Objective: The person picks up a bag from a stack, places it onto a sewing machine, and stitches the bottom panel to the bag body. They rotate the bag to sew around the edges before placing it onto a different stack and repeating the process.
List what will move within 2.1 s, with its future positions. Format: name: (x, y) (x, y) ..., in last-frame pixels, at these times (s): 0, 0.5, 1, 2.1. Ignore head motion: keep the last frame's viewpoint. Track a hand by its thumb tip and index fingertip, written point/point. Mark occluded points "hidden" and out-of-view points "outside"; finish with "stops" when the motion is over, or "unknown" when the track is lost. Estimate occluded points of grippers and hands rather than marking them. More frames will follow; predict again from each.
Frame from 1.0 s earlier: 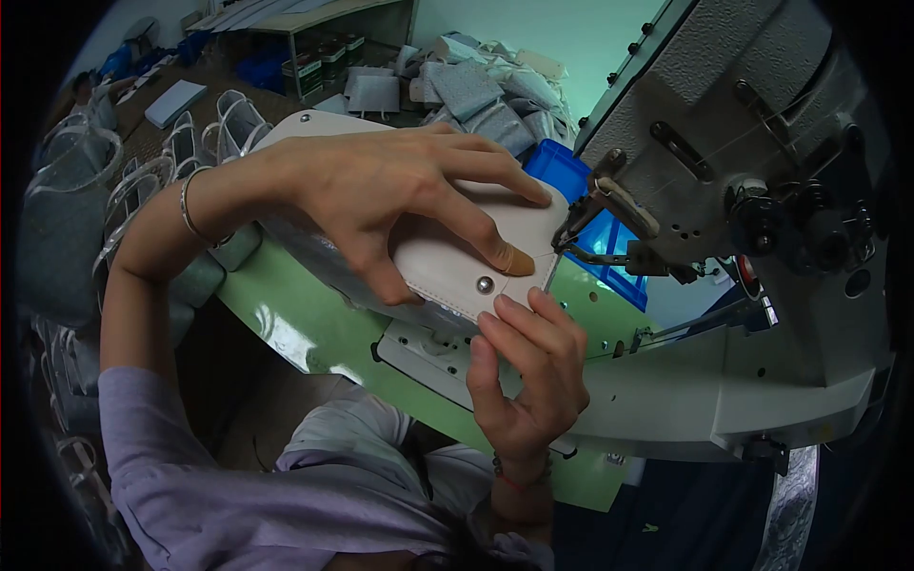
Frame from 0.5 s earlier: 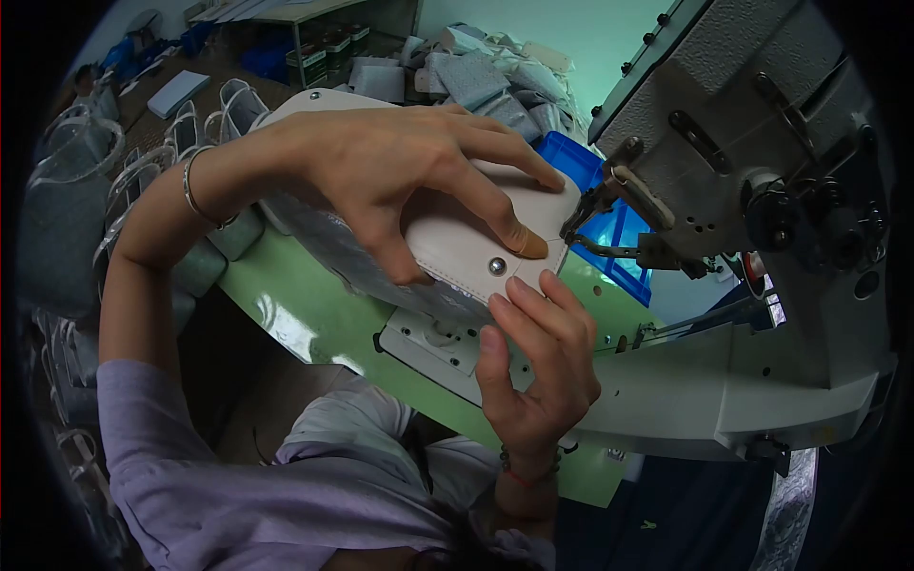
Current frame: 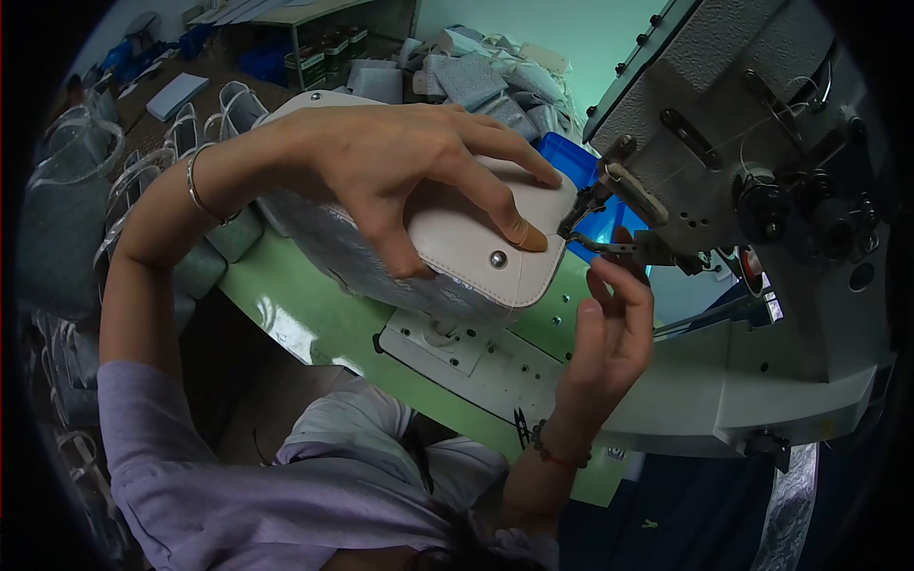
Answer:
left hand: (405, 275)/(519, 242) (401, 266)/(519, 243) (404, 261)/(519, 240) (412, 243)/(520, 235)
right hand: (585, 305)/(587, 275) (621, 309)/(603, 277) (652, 336)/(635, 305) (537, 324)/(554, 281)

